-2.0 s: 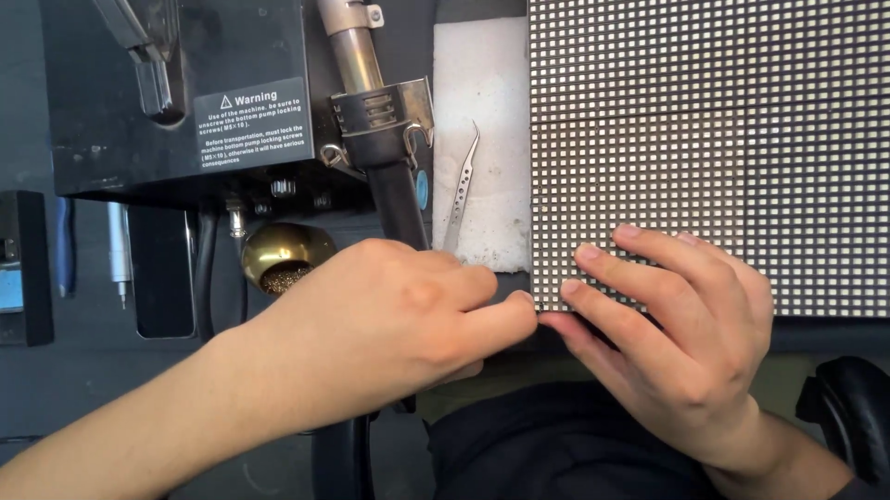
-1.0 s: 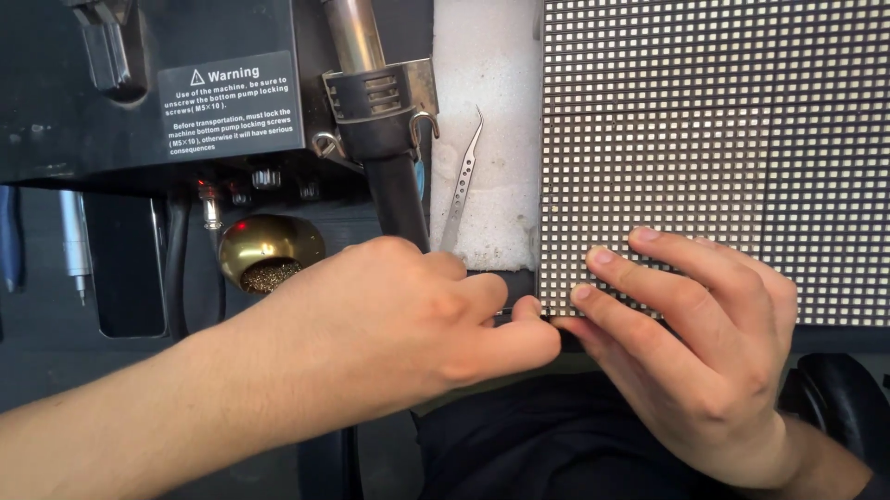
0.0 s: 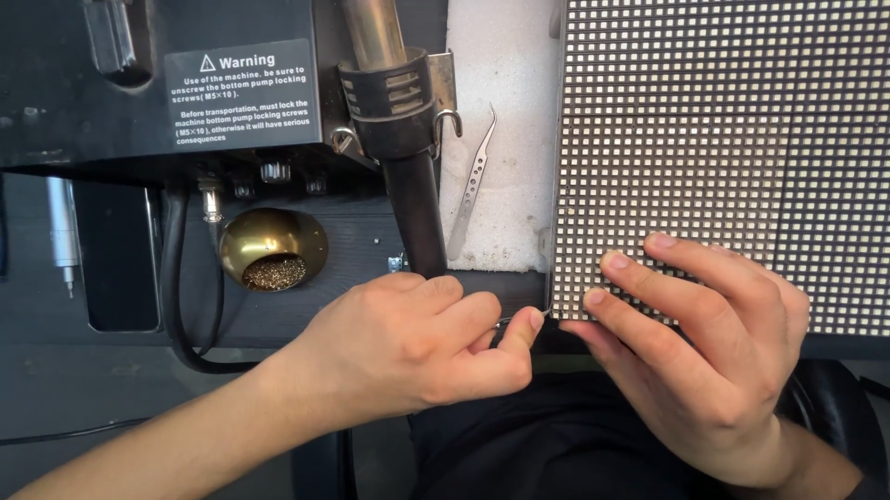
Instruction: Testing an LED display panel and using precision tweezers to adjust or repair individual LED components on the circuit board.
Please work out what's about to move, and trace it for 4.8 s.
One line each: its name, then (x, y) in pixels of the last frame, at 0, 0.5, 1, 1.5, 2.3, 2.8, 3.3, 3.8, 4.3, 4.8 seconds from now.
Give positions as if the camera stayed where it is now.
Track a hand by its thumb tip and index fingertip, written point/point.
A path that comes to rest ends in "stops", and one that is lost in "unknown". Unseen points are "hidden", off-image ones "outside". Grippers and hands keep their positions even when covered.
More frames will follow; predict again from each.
black curved tweezers: (502, 322) (494, 324) (488, 328) (543, 323) (503, 339) (518, 340) (518, 340) (503, 351) (485, 343) (480, 337)
left hand: (506, 308)/(513, 329) (495, 308)/(512, 326) (496, 338)/(520, 312) (491, 356)/(520, 324) (515, 364)/(534, 327) (483, 342)/(536, 336) (497, 325)/(532, 343) (510, 341)/(525, 350) (496, 339)/(508, 342) (491, 325)/(503, 331)

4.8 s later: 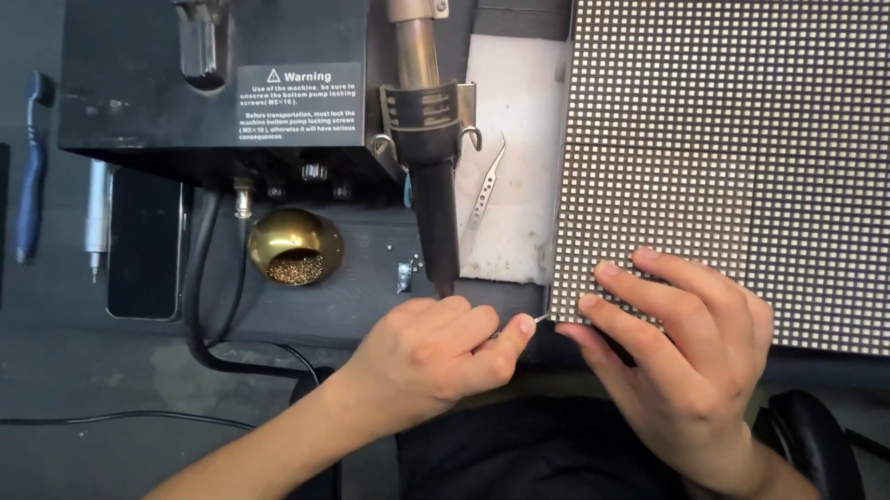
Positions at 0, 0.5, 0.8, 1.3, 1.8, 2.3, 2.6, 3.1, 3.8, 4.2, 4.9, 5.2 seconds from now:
black curved tweezers: (498, 335) (533, 320) (491, 339) (493, 344) (509, 356) (512, 358) (514, 358) (517, 358) (552, 326) (555, 320) (526, 329) (535, 324)
left hand: (507, 325)/(519, 329) (496, 343)/(518, 321) (501, 352)/(526, 319) (527, 329)/(540, 329) (538, 333)/(551, 341) (513, 336)/(540, 332) (503, 337)/(536, 327) (501, 333)/(527, 330) (509, 322)/(521, 328) (505, 333)/(519, 324) (471, 322)/(473, 311) (460, 327)/(471, 305)
right hand: (570, 311)/(588, 305) (574, 311)/(592, 302) (575, 306)/(594, 302) (587, 310)/(606, 303) (595, 307)/(609, 297) (580, 305)/(597, 291) (575, 303)/(592, 292) (567, 303)/(583, 293) (564, 301)/(583, 293) (562, 303)/(582, 291) (553, 305)/(583, 291) (550, 303)/(577, 290)

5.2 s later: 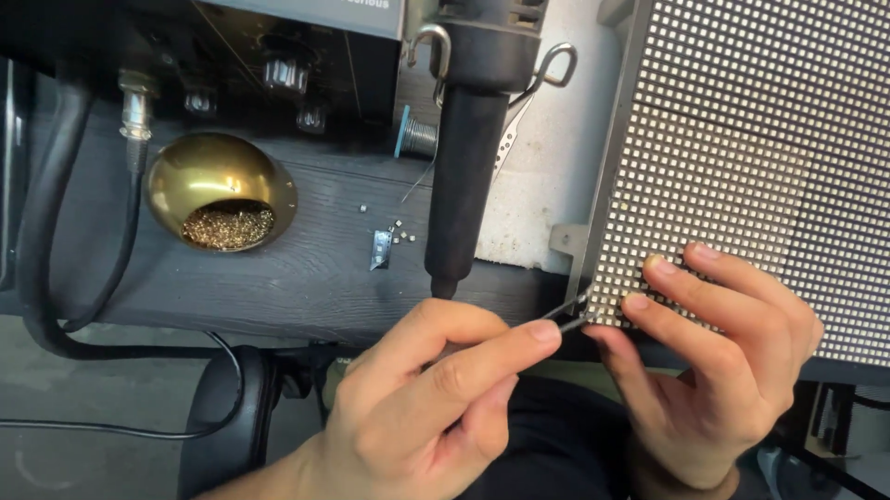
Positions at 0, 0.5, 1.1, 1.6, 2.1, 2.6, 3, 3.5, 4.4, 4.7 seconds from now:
black curved tweezers: (545, 326) (464, 357) (329, 211) stops
silver perforated curved tweezers: (506, 143) (506, 143) (506, 143) (506, 143) (545, 197) outside (477, 420) (429, 335) (434, 319) (443, 317)
left hand: (503, 351)/(540, 328) (434, 435)/(410, 393) (323, 247)/(355, 227) (532, 311)/(571, 223) (533, 304)/(570, 287) outside (518, 442)/(546, 362) (465, 322)/(479, 318) (466, 310)/(466, 307) (464, 318)/(469, 312)
right hand: (599, 315)/(638, 302) (599, 320)/(639, 303) (610, 324)/(662, 313) (658, 364)/(702, 349) (693, 398)/(751, 381) (650, 384)/(689, 343) (594, 331)/(616, 309) (571, 313)/(606, 293) (554, 315)/(557, 300) (557, 315)/(560, 300)

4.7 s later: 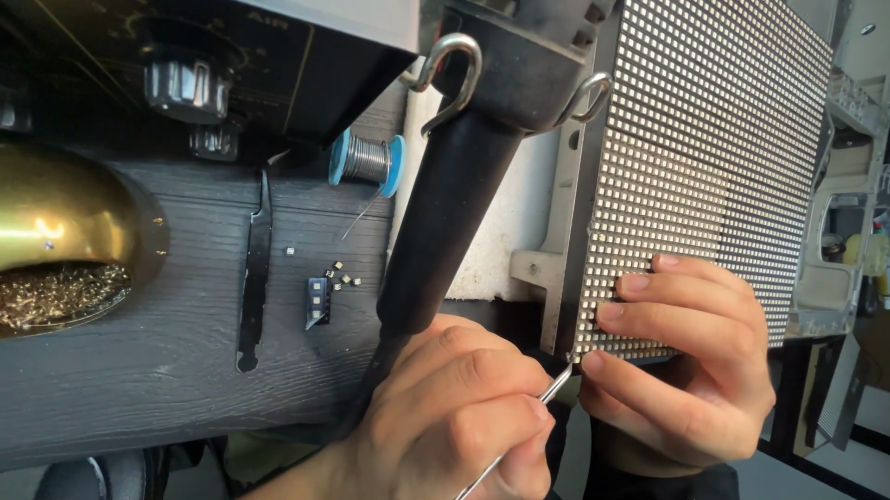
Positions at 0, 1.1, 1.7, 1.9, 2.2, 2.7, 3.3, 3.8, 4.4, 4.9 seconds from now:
silver perforated curved tweezers: (517, 433) (505, 436) (502, 438) (502, 439) (503, 440) (500, 440) (501, 440) (501, 441) (507, 437) (506, 433)

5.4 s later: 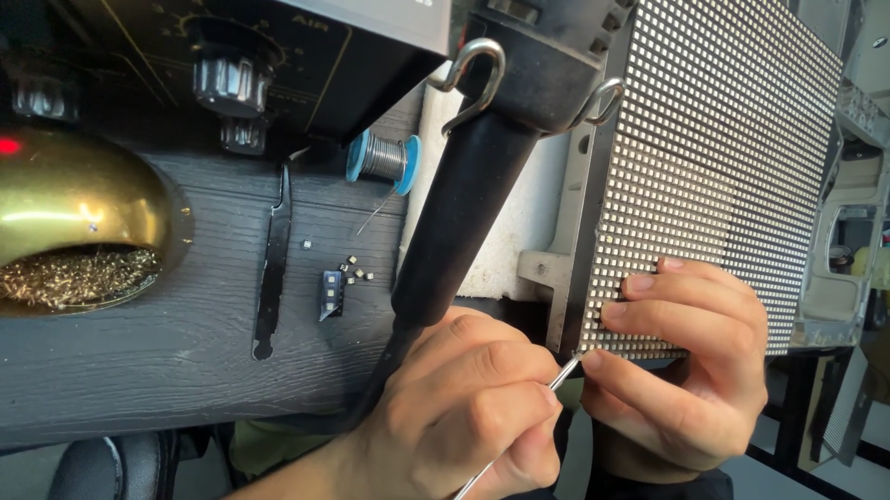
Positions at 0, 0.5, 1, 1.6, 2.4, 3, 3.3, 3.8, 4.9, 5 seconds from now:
silver perforated curved tweezers: (517, 432) (517, 434) (517, 433) (487, 434) (494, 424) (495, 430) (496, 430) (494, 428) (491, 425) (486, 423)
left hand: (550, 417)/(541, 406) (547, 427)/(540, 403) (545, 425)/(537, 405) (563, 409)/(562, 382) (566, 394)/(562, 366) (569, 398)/(564, 370) (572, 396)/(564, 373) (566, 395)/(566, 371) (560, 398)/(553, 370) (559, 405)/(542, 378)

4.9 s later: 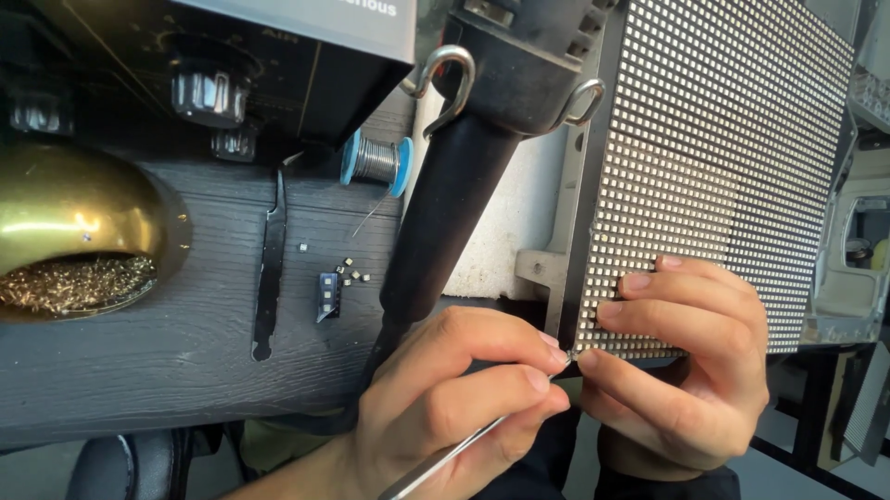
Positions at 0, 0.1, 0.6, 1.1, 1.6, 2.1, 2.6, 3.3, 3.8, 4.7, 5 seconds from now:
silver perforated curved tweezers: (476, 435) (471, 432) (494, 435) (492, 441) (491, 432) (493, 431) (491, 431) (477, 439) stops
left hand: (547, 407)/(538, 379) (545, 415)/(527, 387) (550, 415)/(525, 405) (548, 414)/(528, 407) (548, 404)/(527, 402) (552, 404)/(531, 404) (553, 404)/(527, 400) (547, 403)/(521, 401) (547, 401)/(527, 399) (552, 408)/(520, 399) (554, 404)/(519, 398)

